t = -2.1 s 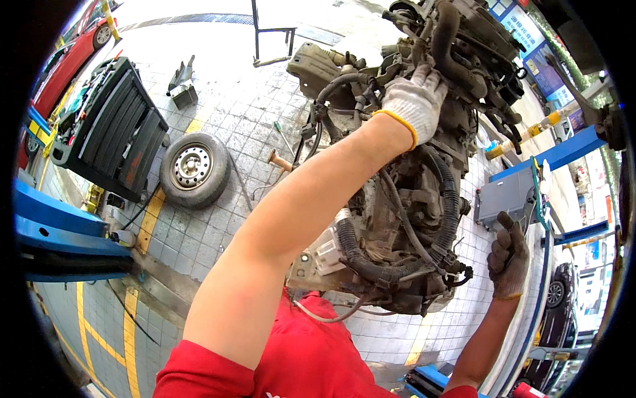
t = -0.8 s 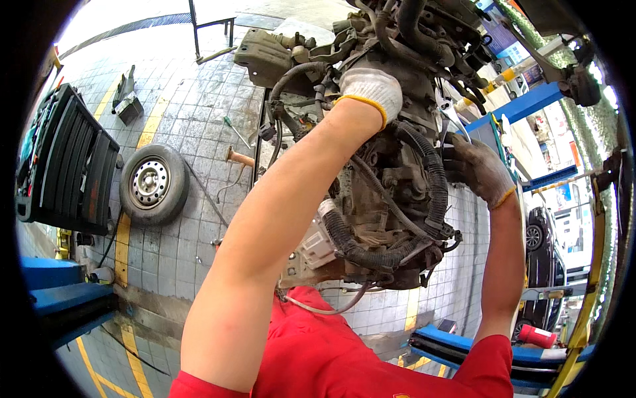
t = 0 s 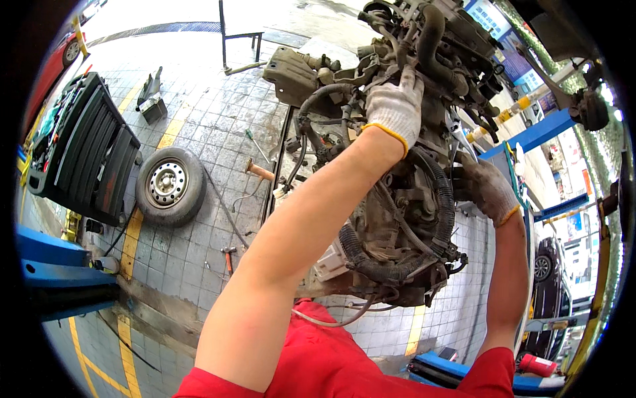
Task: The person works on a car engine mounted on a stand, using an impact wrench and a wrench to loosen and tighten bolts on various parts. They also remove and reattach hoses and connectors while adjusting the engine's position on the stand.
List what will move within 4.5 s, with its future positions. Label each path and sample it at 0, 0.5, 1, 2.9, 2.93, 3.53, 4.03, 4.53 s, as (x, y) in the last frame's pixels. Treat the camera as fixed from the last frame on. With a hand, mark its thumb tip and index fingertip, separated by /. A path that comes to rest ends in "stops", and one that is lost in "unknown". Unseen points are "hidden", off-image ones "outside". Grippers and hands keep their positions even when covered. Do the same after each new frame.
silver pliers: (458, 135) (454, 126) (444, 122) (441, 155) (438, 152) (447, 173) stops
left hand: (406, 106)/(413, 79) (401, 111)/(399, 95) (405, 117)/(396, 106) (439, 131)/(431, 122) (440, 132)/(433, 124) (432, 149)/(432, 137) stops
right hand: (463, 157)/(454, 159) (454, 156)/(447, 151) (445, 154)/(440, 148) (436, 164)/(438, 148) (439, 164)/(440, 148) (476, 241)/(470, 234) (454, 254)/(450, 248) (437, 251)/(435, 246)

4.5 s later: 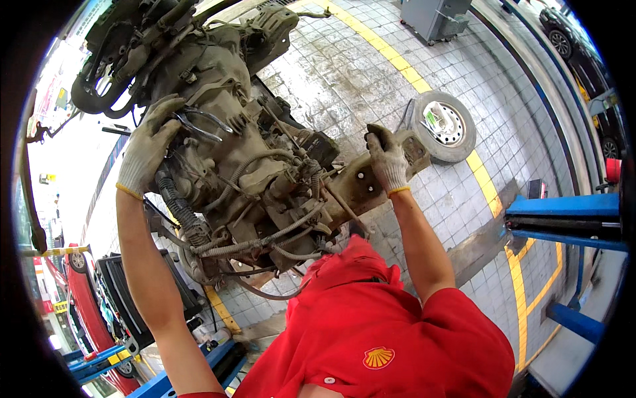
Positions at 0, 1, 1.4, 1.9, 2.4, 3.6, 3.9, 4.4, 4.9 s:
black cordless impact wrench: (306, 137) (307, 111) (308, 101) (390, 102) (472, 240) (492, 191) (482, 193) (485, 187) (488, 185)
long socket extension bar: hidden hidden hidden (315, 71) (404, 153) (337, 123) (277, 124) hidden hidden
left hand: (176, 122)/(182, 102) (235, 336)/(229, 332) (236, 333)/(231, 328) (179, 344)/(169, 334) (342, 310)/(339, 291) (405, 154)/(396, 147) (321, 145)/(311, 135) (302, 161)/(296, 153) (302, 158)/(297, 158)
right hand: (370, 135)/(371, 128) (299, 137)/(305, 128) (306, 106)/(311, 97) (385, 102)/(390, 98) (461, 229)/(456, 210) (478, 201)/(476, 188) (472, 212)/(471, 195) (477, 196)/(473, 189) (479, 198)/(474, 185)

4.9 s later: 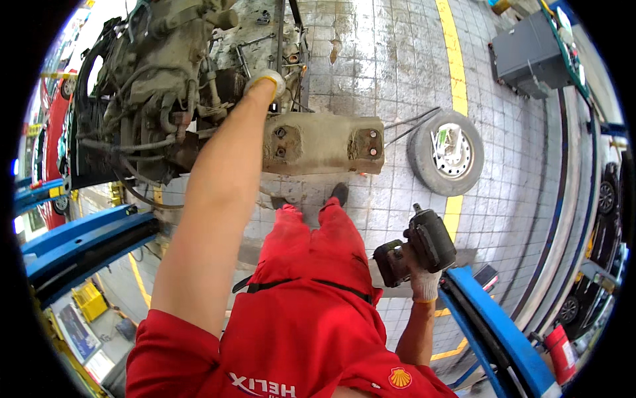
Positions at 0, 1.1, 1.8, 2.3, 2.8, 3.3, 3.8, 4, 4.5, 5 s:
black cordless impact wrench: (419, 247) (448, 237) (396, 235) (173, 178) (110, 23) outside hidden outside outside hidden
short chrome socket: hidden (335, 75) (324, 155) (131, 45) hidden hidden hidden hidden hidden hidden
left hand: (278, 84)/(275, 82) (314, 55)/(311, 55) (262, 90)/(273, 83) outside unknown
right hand: (406, 248)/(412, 231) (426, 227)/(435, 210) (437, 184)/(382, 161) (178, 203)/(143, 84) unknown

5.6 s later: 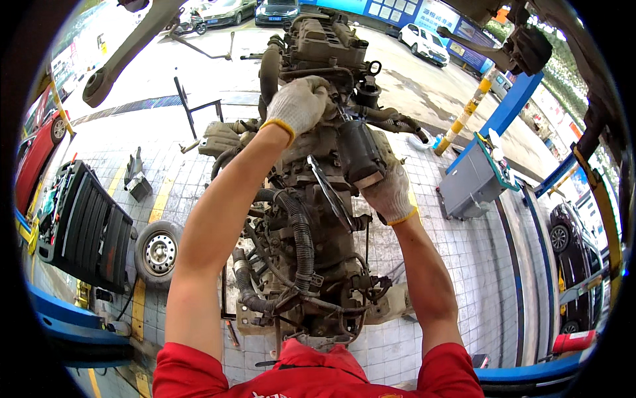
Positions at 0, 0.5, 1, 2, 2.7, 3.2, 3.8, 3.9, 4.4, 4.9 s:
black cordless impact wrench: (361, 154) (346, 176) (337, 159) (333, 162) (339, 181) (428, 231) (392, 242) (383, 248) (365, 259) (372, 258)
short chrome socket: (341, 109) (329, 131) (318, 121) hidden (324, 134) (351, 171) (372, 204) (364, 212) hidden hidden
left hand: (322, 91)/(320, 85) (337, 95)/(331, 86) (328, 96)/(327, 91) (334, 86)/(317, 85) (307, 127)/(299, 119) (212, 215)/(205, 199) (218, 356)/(215, 341) (221, 369)/(217, 357) (247, 384)/(242, 376) (247, 373)/(243, 363)
right hand: (350, 172)/(371, 130) (342, 192)/(357, 140) (334, 172)/(343, 134) (335, 176)/(344, 132) (339, 196)/(352, 150) (411, 229)/(421, 216) (394, 215)/(386, 218) (381, 219)/(375, 225) (345, 231)/(335, 240) (349, 239)/(343, 248)

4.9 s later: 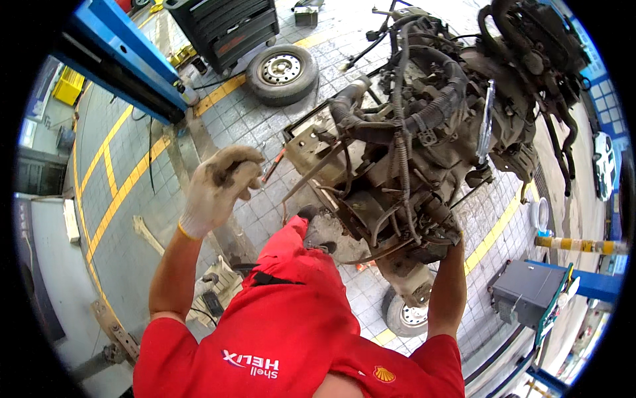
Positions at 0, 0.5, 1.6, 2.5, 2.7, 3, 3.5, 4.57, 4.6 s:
coolant housing with black hoses: (532, 65) (532, 65) (532, 65) (532, 65) (532, 65) (532, 65) (538, 56) (522, 50) (521, 49)
left hand: (251, 165)/(259, 156) (249, 160)/(255, 158) (262, 128)/(269, 127) (235, 156)/(261, 158) (234, 176)/(256, 181) (214, 170)/(216, 177) (181, 139)/(185, 141) (215, 98)/(218, 99) (216, 96)/(219, 98)
right hand: (443, 191)/(430, 193) (447, 200)/(438, 206) (517, 73)/(526, 87) (283, 199)/(285, 182) (254, 216)/(258, 183) (298, 175)/(316, 146) (517, 37)/(556, 52) (506, 57)/(528, 47) (506, 55)/(528, 45)

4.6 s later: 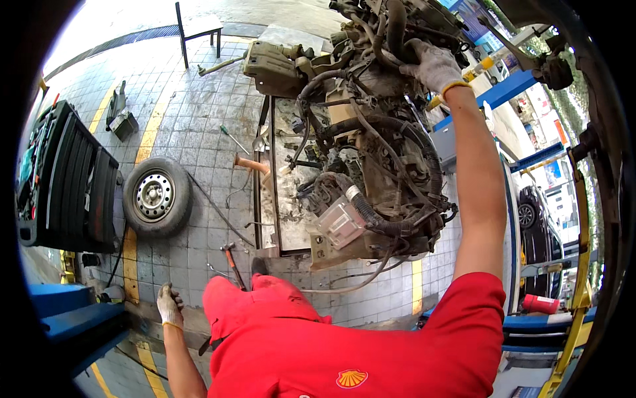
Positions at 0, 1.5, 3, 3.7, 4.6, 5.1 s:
coolant housing with black hoses: (412, 52) (425, 46) (438, 59) (421, 41) (413, 36) (407, 38)
left hand: (166, 286)/(169, 284) (170, 220)/(176, 214) (406, 57)/(411, 39) (396, 54)/(384, 30) (392, 51)/(382, 27) (284, 94)/(278, 80)
right hand: (405, 67)/(413, 43) (299, 128)/(313, 112) (486, 120)/(486, 113) (442, 63)/(449, 59) stops

